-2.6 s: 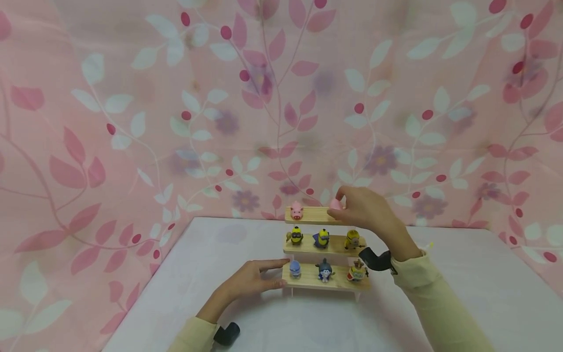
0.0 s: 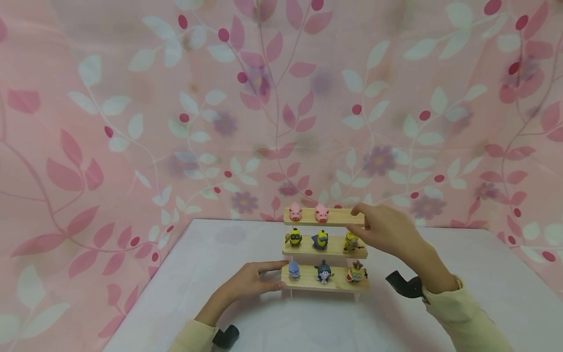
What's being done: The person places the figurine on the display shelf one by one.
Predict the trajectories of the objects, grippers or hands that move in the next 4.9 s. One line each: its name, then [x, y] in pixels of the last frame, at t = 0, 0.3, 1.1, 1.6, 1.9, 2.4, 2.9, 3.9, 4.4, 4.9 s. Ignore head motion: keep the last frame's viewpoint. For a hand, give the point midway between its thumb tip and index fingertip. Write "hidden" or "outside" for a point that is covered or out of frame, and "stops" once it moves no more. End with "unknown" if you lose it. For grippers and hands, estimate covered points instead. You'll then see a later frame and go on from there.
white and yellow rabbit figurine: [419, 254] [419, 254] [419, 254] [419, 254] [419, 254] [419, 254] [418, 254] [419, 251] [413, 244] [404, 237]
right hand: [350, 224] [362, 230] [391, 244] [412, 251] [417, 254] [420, 254] [419, 256] [418, 255] [409, 248] [402, 239]

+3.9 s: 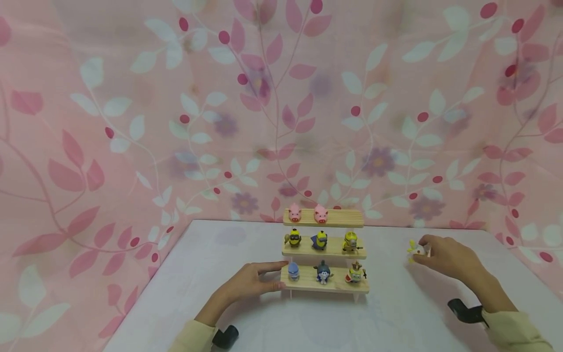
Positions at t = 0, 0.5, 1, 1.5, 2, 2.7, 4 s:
white and yellow rabbit figurine: [417, 251] [411, 244] [403, 237] [389, 226] [373, 216] [354, 204] [348, 206]
right hand: [416, 256] [408, 248] [400, 239] [385, 230] [369, 221] [352, 208] [346, 207]

